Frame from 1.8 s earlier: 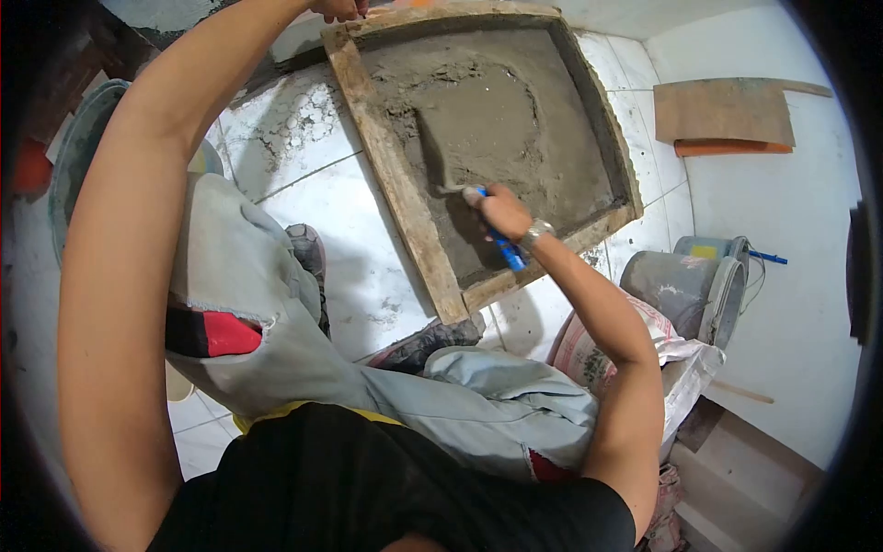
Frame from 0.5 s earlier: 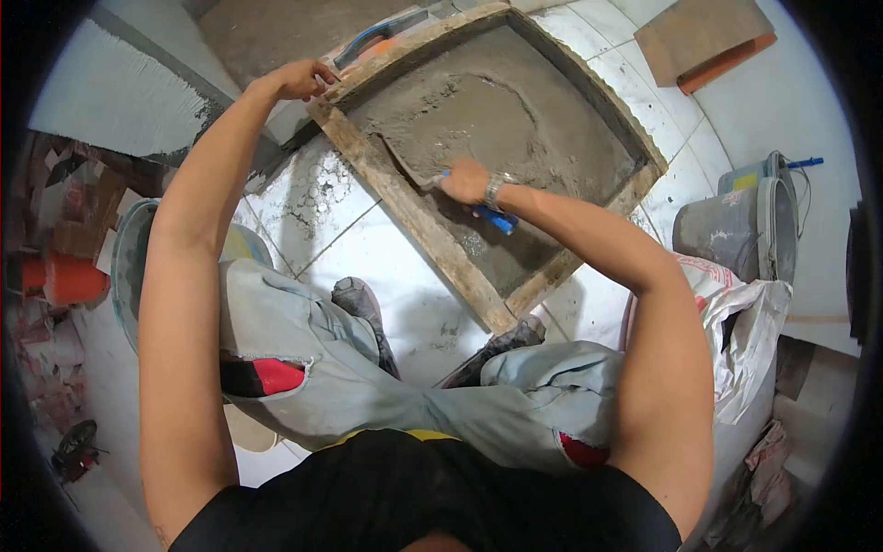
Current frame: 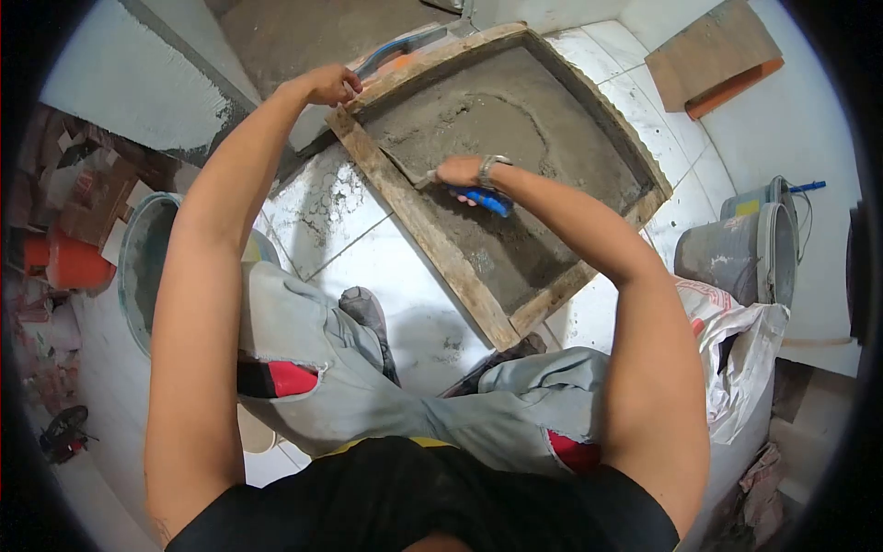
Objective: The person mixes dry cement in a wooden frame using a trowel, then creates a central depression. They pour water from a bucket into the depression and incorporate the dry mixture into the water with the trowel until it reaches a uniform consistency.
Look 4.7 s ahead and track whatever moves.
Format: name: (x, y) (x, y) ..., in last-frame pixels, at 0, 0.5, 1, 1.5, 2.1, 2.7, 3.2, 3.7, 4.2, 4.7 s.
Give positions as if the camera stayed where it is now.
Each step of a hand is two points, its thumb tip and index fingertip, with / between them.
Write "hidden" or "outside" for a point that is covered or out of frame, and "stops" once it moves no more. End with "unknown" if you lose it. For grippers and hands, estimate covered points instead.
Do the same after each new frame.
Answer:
blue-handled metal trowel: (430, 178) (480, 206) (520, 208) (535, 210) (563, 186) (591, 158) (567, 139) (547, 149) (594, 199) (558, 154)
left hand: (346, 98)/(356, 92) (334, 102)/(344, 94) (343, 98)/(352, 89) (337, 98)/(347, 87) (335, 98)/(343, 91) (323, 106)/(331, 100) (329, 102)/(338, 95) (330, 100)/(340, 91) (326, 102)/(334, 93) (334, 99)/(344, 91)
right hand: (435, 178)/(451, 192) (482, 207)/(497, 225) (527, 208)/(545, 220) (563, 207)/(561, 191) (602, 170)/(585, 158) (600, 156)/(597, 151) (600, 130)/(597, 119) (558, 161)/(564, 169) (583, 204)/(584, 210) (555, 168)/(569, 175)

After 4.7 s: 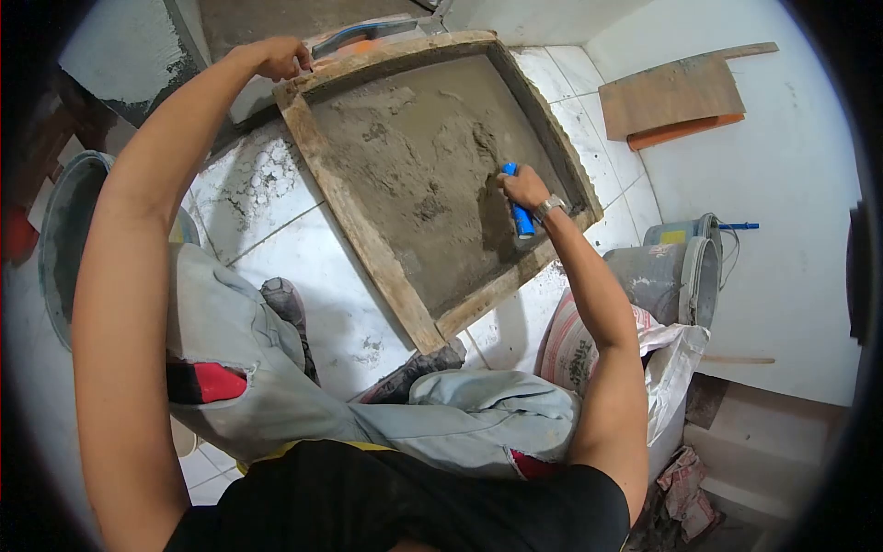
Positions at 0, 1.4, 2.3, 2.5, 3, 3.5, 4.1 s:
blue-handled metal trowel: (502, 166) (487, 112) (455, 163) (411, 189) (387, 185) (354, 150) (386, 151)
right hand: (497, 179)/(509, 188) (498, 129)/(505, 120) (473, 172)/(478, 182) (423, 190)/(430, 203) (392, 187)/(399, 204) (354, 150)/(358, 167) (385, 141)/(383, 160)

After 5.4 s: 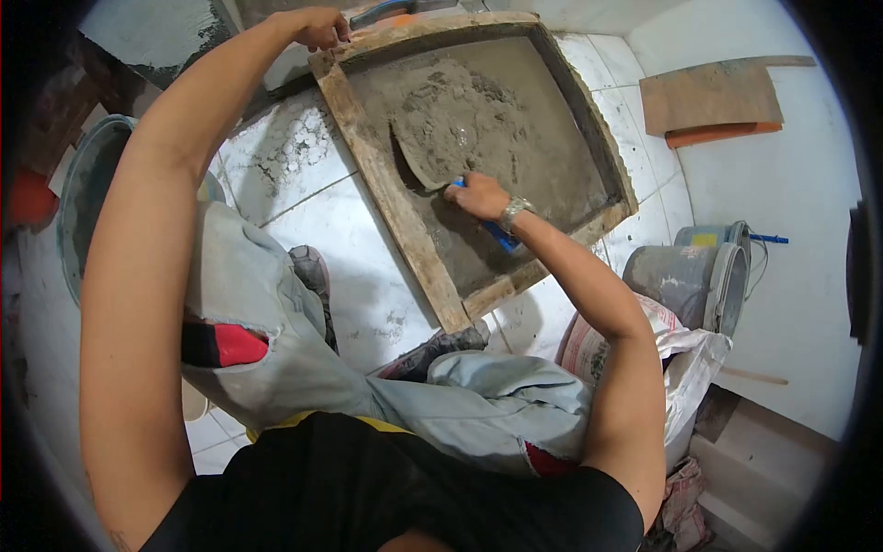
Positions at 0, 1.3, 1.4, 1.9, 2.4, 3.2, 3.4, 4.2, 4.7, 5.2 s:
blue-handled metal trowel: (444, 185) (507, 231) (515, 234) (537, 181) (527, 149) (568, 175) (529, 202) (507, 157) (500, 149) (495, 144)
left hand: (326, 44)/(340, 35) (327, 47)/(341, 39) (327, 43)/(339, 35) (322, 39)/(334, 33) (320, 42)/(331, 34) (315, 47)/(326, 41) (307, 49)/(318, 43) (324, 49)/(337, 41) (327, 49)/(339, 42) (334, 49)/(340, 42)
right hand: (452, 191)/(469, 198) (539, 221)/(543, 212) (547, 221)/(548, 208) (570, 164)/(564, 152) (548, 155)/(559, 161) (559, 189)/(560, 198) (517, 210)/(519, 215) (505, 188)/(520, 173) (504, 182)/(521, 170) (509, 171)/(522, 161)

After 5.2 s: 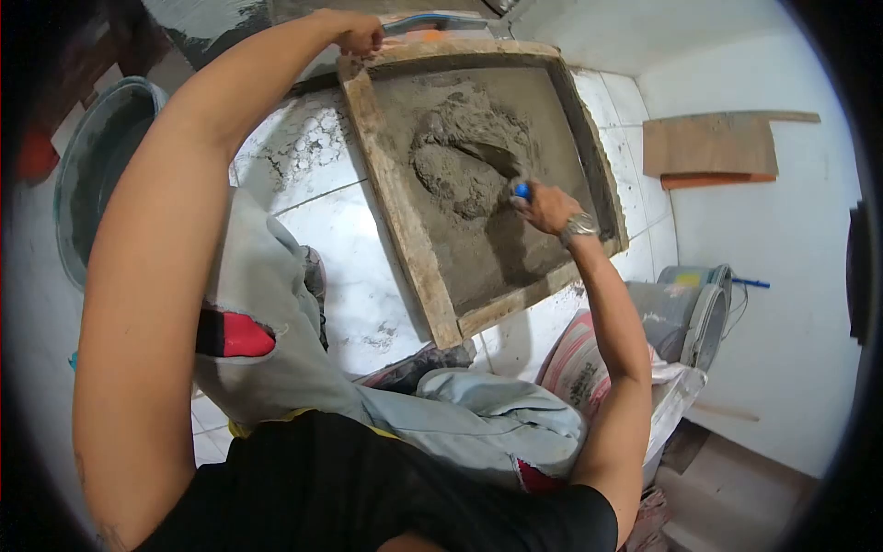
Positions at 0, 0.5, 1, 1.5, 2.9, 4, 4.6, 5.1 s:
blue-handled metal trowel: (508, 172) (518, 175) (530, 192) (519, 203) (532, 167) (511, 228) (536, 178) (527, 182)
left hand: (366, 54)/(372, 48) (364, 47)/(371, 45) (358, 54)/(368, 50) (366, 51)/(373, 45) (411, 332)/(433, 314) (370, 351)/(399, 329) (381, 334)/(393, 320) (392, 330)/(404, 315)
right hand: (518, 200)/(530, 192) (531, 206)/(544, 200) (536, 217)/(550, 215) (527, 230)/(541, 227) (528, 197)/(537, 190) (501, 237)/(501, 244) (534, 194)/(543, 206) (530, 194)/(546, 213)

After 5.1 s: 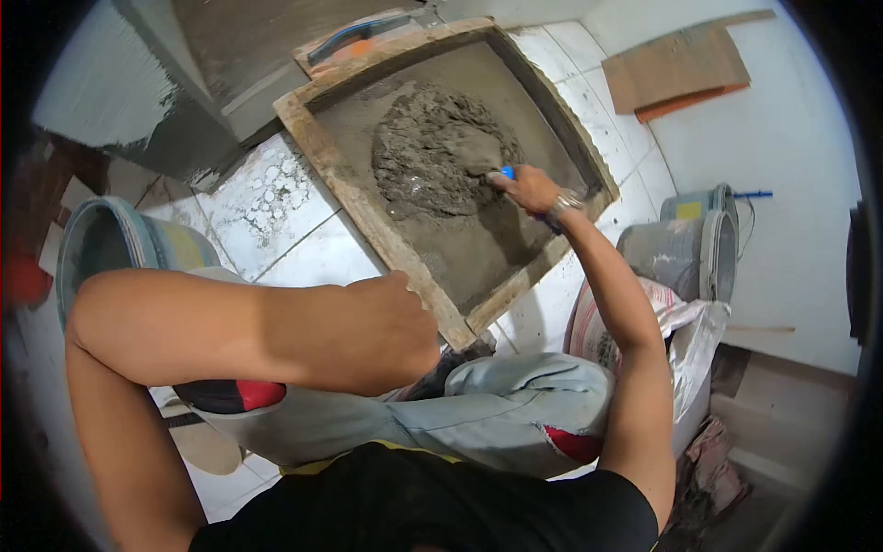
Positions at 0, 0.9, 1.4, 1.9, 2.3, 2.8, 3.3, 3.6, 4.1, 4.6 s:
blue-handled metal trowel: (494, 166) (471, 158) (499, 194) (520, 166) (555, 157) (551, 184) (502, 169) (496, 173) (512, 183) (523, 144)
left hand: (387, 368)/(394, 351) (397, 380)/(403, 355) (396, 378)/(404, 356) (400, 369)/(407, 345) (408, 392)/(429, 362) (393, 378)/(408, 349) (410, 405)/(420, 375) (405, 399)/(418, 370) (392, 376)/(407, 345) (406, 407)/(426, 373)
right hand: (500, 178)/(523, 190) (487, 183)/(510, 181) (515, 220)/(532, 216) (533, 195)/(545, 186) (553, 179)/(568, 178) (542, 192)/(555, 206) (495, 185)/(510, 193) (490, 206)/(501, 195) (523, 211)/(534, 218) (532, 151)/(539, 154)

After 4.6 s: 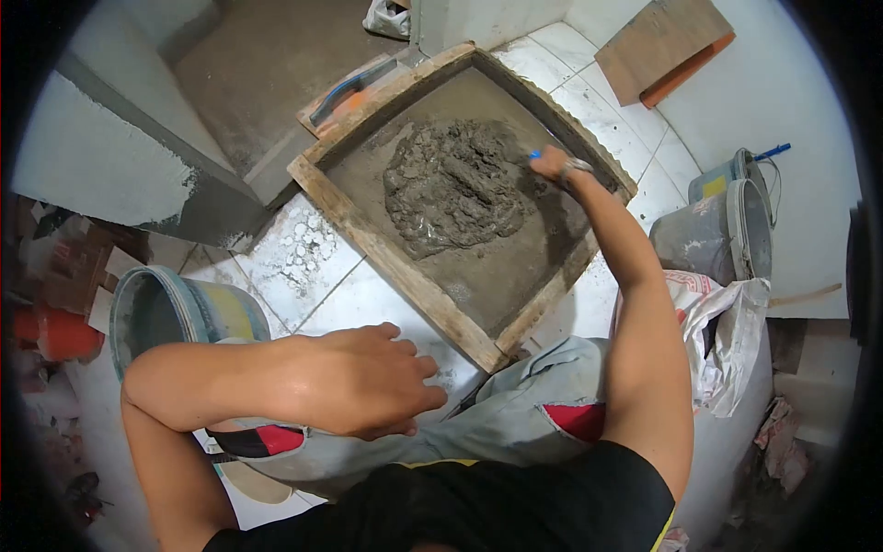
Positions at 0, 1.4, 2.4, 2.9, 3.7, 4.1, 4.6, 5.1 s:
blue-handled metal trowel: (527, 160) (491, 180) (483, 121) (492, 119) (489, 115) (483, 118) (482, 125) (463, 150)
left hand: (408, 425)/(429, 395) (407, 390)/(410, 363) (369, 488)/(383, 480) outside (335, 502)/(340, 491) (324, 522)/(331, 512) (326, 524)/(334, 513) unknown
right hand: (537, 165)/(546, 166) (496, 208)/(505, 193) (473, 71)/(478, 61) (483, 61)/(478, 54) (477, 58)/(481, 53) (465, 58)/(464, 55) (452, 68)/(449, 67) (446, 89)/(450, 90)

